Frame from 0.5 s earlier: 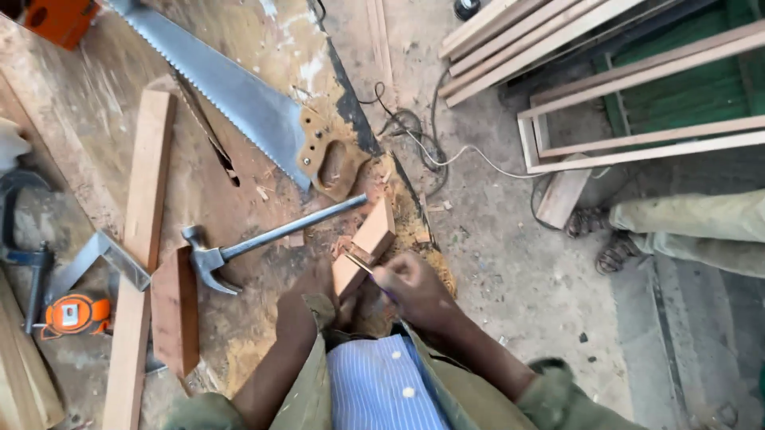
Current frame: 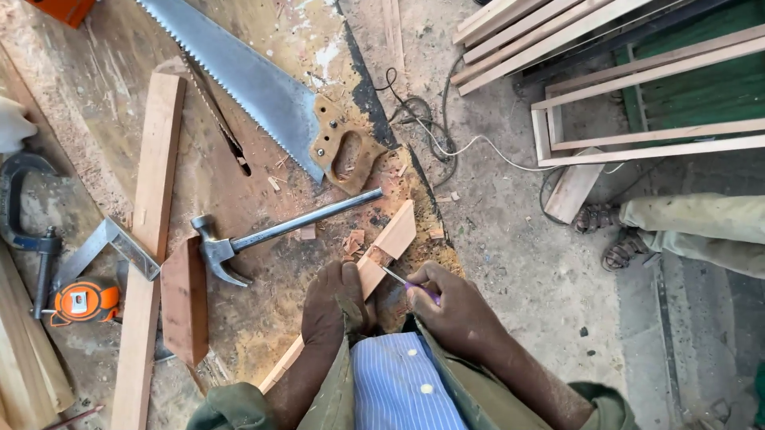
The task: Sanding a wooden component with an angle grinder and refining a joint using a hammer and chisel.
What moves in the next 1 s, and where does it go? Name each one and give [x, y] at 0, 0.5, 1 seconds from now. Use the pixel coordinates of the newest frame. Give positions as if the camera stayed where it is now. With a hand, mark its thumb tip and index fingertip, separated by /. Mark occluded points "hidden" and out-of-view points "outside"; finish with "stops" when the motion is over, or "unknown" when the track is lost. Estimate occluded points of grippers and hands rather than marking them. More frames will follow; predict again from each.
purple-handled chisel: [414, 287] [401, 276] [286, 258]
right hand: [411, 293]/[409, 295] [399, 296]/[399, 294] [325, 187]/[318, 177]

